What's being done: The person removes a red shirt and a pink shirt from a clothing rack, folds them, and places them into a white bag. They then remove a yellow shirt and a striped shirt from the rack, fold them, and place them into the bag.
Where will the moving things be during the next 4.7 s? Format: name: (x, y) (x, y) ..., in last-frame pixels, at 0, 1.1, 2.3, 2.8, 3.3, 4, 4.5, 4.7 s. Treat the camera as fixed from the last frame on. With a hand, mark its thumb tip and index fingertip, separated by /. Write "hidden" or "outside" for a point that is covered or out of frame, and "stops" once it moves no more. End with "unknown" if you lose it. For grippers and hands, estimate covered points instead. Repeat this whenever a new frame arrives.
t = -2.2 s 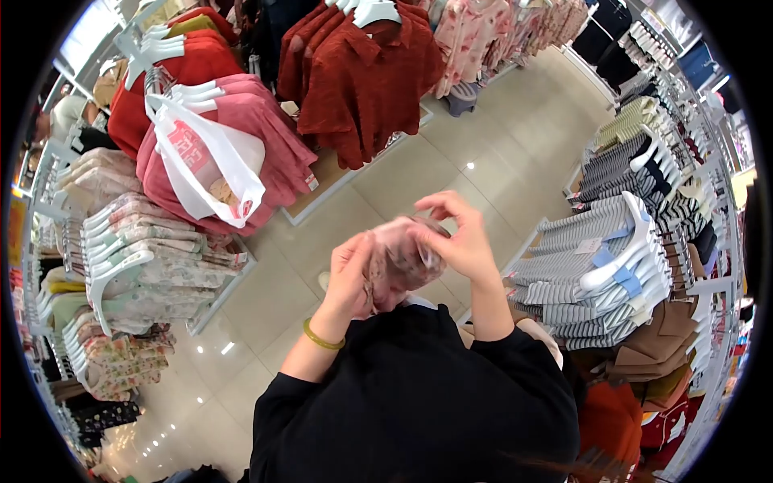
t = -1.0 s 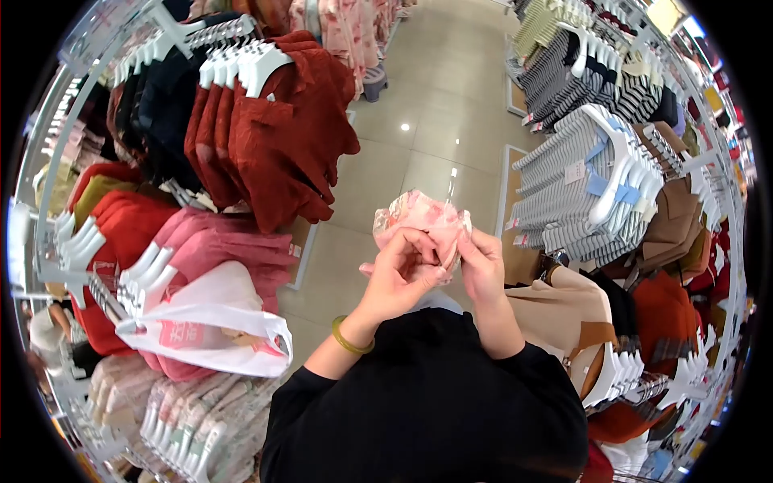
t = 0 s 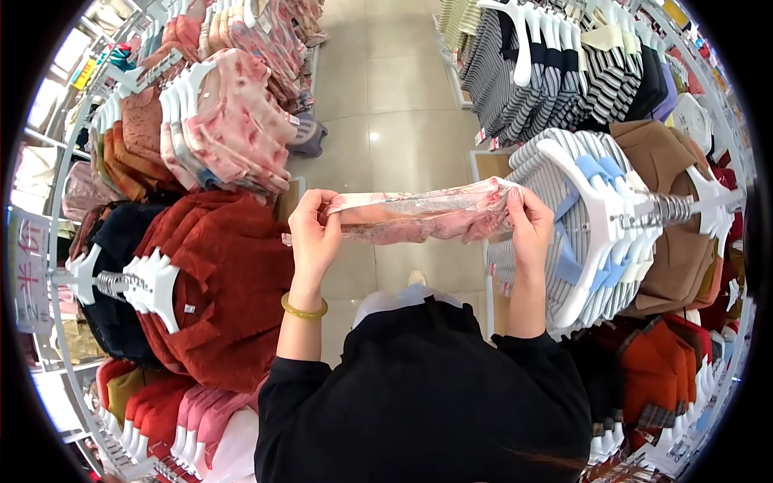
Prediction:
pink floral top: (423, 215) (329, 32) outside outside outside outside outside outside
left hand: (335, 209)/(338, 202) (282, 64)/(285, 48) outside outside (304, 3)/(303, 2) outside outside outside
right hand: (511, 190)/(497, 185) (373, 5)/(372, 8) outside outside outside outside outside outside

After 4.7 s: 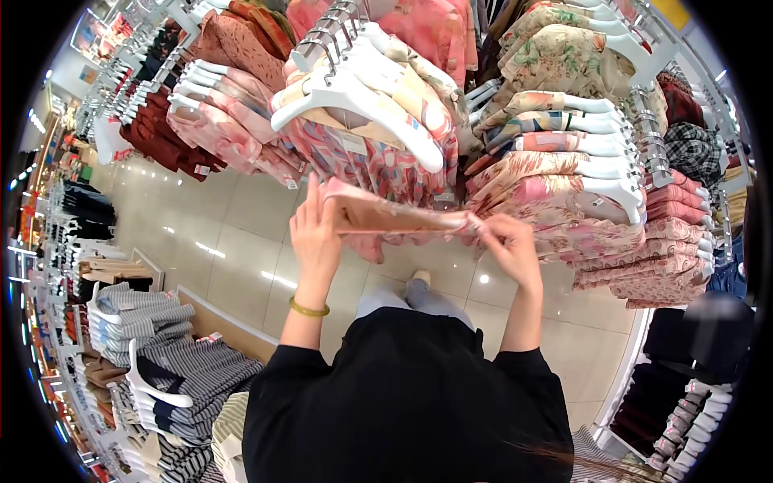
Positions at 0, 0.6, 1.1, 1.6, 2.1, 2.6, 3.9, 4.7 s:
pink floral top: (393, 221) (309, 314) (315, 343) (301, 305) (299, 346) (260, 262) (166, 208) (163, 155)
white plastic hanger: (344, 94) (344, 94) (344, 94) (344, 94) (344, 94) (344, 94) (266, 154) (187, 189)
left hand: (328, 220)/(331, 191) (277, 320)/(260, 314) (242, 341)/(230, 313) (288, 327)/(275, 298) (288, 334)/(281, 330) (248, 275)/(242, 266) (142, 202)/(140, 199) (157, 186)/(163, 154)
right hand: (481, 230)/(480, 232) (397, 304)/(401, 300) (369, 281)/(383, 287) (331, 305)/(338, 306) (298, 344)/(296, 330) (321, 192)/(321, 184) (263, 172)/(269, 165) (191, 196)/(186, 183)

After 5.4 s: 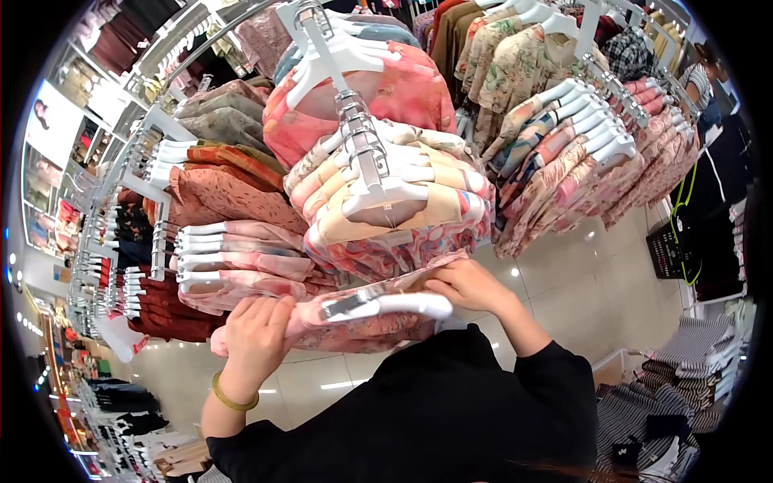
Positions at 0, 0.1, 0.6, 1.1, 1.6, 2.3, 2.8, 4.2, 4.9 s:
pink floral top: (356, 320) (360, 318) (351, 301) (340, 323) (345, 311) (366, 297) (340, 319) (402, 300) (294, 395)
white plastic hanger: (356, 309) (337, 297) (292, 310) (295, 301) (328, 283) (387, 273) (350, 337) (376, 326) (294, 400)
left hand: (305, 327)/(293, 303) (296, 321)/(282, 298) (268, 321)/(248, 305) (292, 328)/(271, 301) (315, 315)/(299, 293) (290, 317)/(275, 294) (319, 355)/(307, 341) (351, 360)/(339, 359) (294, 425)/(285, 421)
right hand: (431, 288)/(431, 283) (443, 288)/(444, 283) (450, 297)/(444, 289) (404, 283)/(401, 260) (401, 280)/(399, 268) (422, 272)/(424, 266) (394, 289)/(381, 278) (409, 158)/(419, 122) (326, 353)/(298, 346)

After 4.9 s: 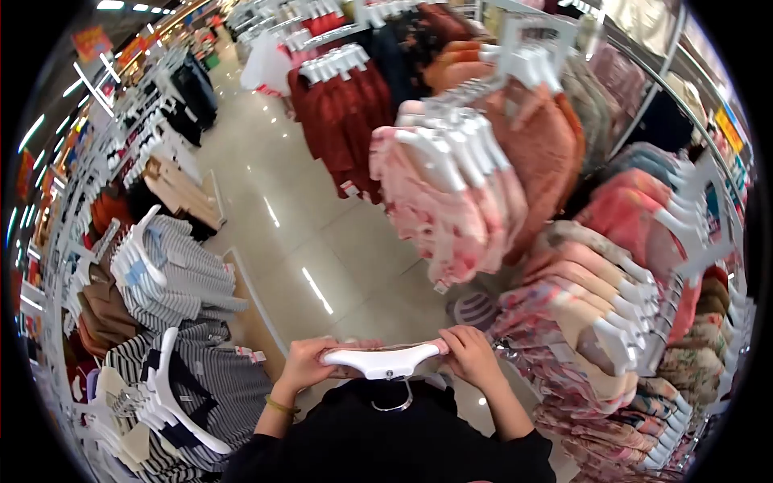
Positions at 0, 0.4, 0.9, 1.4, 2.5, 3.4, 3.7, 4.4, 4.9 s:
pink floral top: (380, 347) (278, 315) (241, 218) (214, 156) (232, 85) (255, 62) (243, 60) (252, 88) (263, 86)
white plastic hanger: (386, 361) (292, 297) (243, 195) (212, 148) (232, 74) (243, 51) (238, 61) (251, 70) (262, 69)
left hand: (340, 360)/(339, 349) (237, 294)/(238, 281) (206, 193)/(206, 185) (187, 152)/(187, 145) (214, 71)/(215, 66) (232, 47)/(232, 44) (232, 47)/(233, 43) (275, 43)/(280, 39) (286, 44)/(290, 39)
right hand: (447, 357)/(445, 330) (315, 296)/(302, 275) (255, 182)/(254, 174) (219, 129)/(216, 123) (235, 68)/(236, 62) (245, 64)/(248, 62) (231, 59)/(235, 51) (235, 78)/(238, 76) (245, 76)/(248, 74)

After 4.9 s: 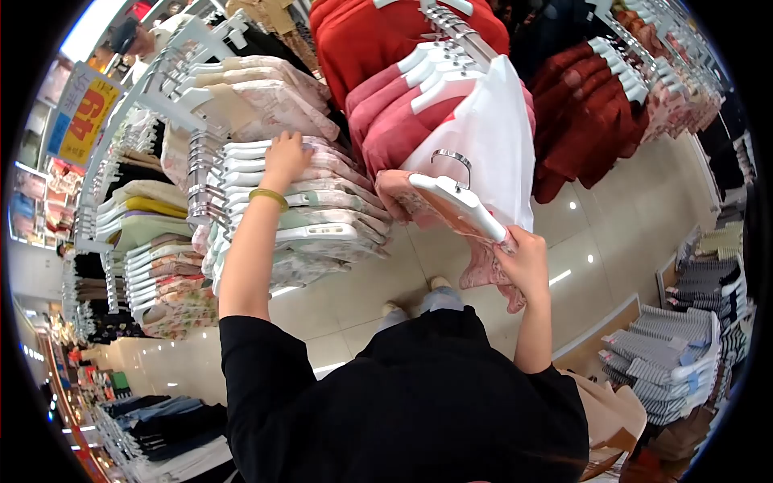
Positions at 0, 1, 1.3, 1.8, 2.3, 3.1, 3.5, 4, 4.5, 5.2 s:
pink floral top: (459, 232) (324, 146) (311, 141) (304, 135) stops
white plastic hanger: (459, 200) (261, 128) (262, 133) (247, 137) stops
white plastic hanger: (280, 234) (280, 234) (280, 234) (280, 234) (280, 234) (280, 234) (280, 234) (280, 234) (280, 234) (259, 218)
cream patterned top: hidden hidden hidden hidden (451, 192) (470, 192) (563, 157) (598, 317) (412, 311) (271, 365)
white plastic bag with red print: (486, 139) hidden hidden (475, 148) (465, 148) (475, 154) (472, 155) (496, 162) (487, 159) (487, 159)
left hand: (310, 151)/(298, 140) (318, 191)/(302, 174) (362, 257)/(353, 227) (489, 230)/(488, 191) (423, 220)/(423, 195) (437, 240)/(436, 216) (422, 230)/(422, 223) (446, 239)/(444, 207) (397, 328)/(400, 264) (243, 381)/(237, 362)
right hand: (498, 245)/(502, 232) (276, 139)/(278, 130) (280, 148)/(276, 135) (484, 206)/(478, 203) (454, 193)/(457, 164) (485, 164)/(483, 164) (607, 187)/(593, 157) (631, 258)/(627, 261) (390, 268)/(393, 264) (295, 259)/(286, 245)

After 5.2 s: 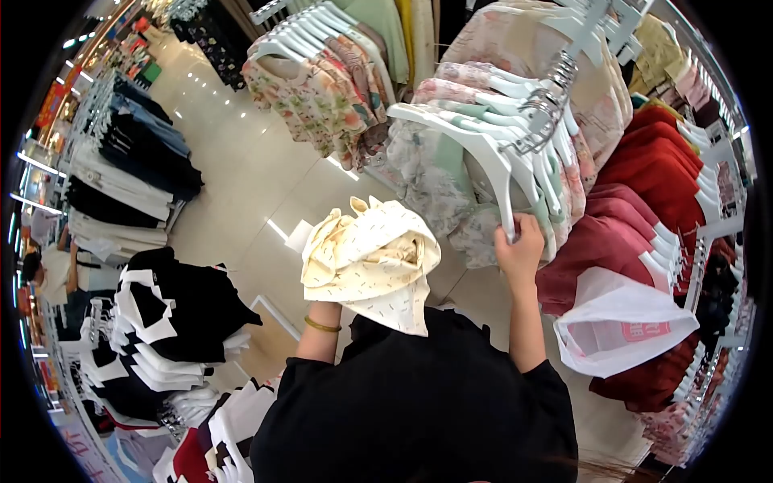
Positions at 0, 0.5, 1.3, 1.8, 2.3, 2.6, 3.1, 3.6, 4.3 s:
white plastic hanger: (486, 147) (497, 195) (428, 194) (408, 127) (409, 84) (431, 147) (467, 262) outside (513, 471)
cream patterned top: (372, 260) (345, 250) (388, 282) (323, 269) (312, 225) (351, 249) (430, 345) (425, 434) (419, 463)
left hand: (325, 239)/(337, 214) (325, 264)/(321, 240) (393, 300)/(380, 265) (278, 265)/(299, 234) (309, 232)/(312, 198) (349, 230)/(376, 231) (427, 313)/(444, 315) (431, 320)/(445, 316) (423, 456)/(452, 446)
right hand: (504, 227)/(516, 213) (481, 267)/(493, 266) (430, 290)/(438, 283) (382, 241)/(395, 232) (344, 187)/(358, 187) (359, 222)/(372, 218) (388, 405)/(405, 390) outside (437, 482)/(462, 469)

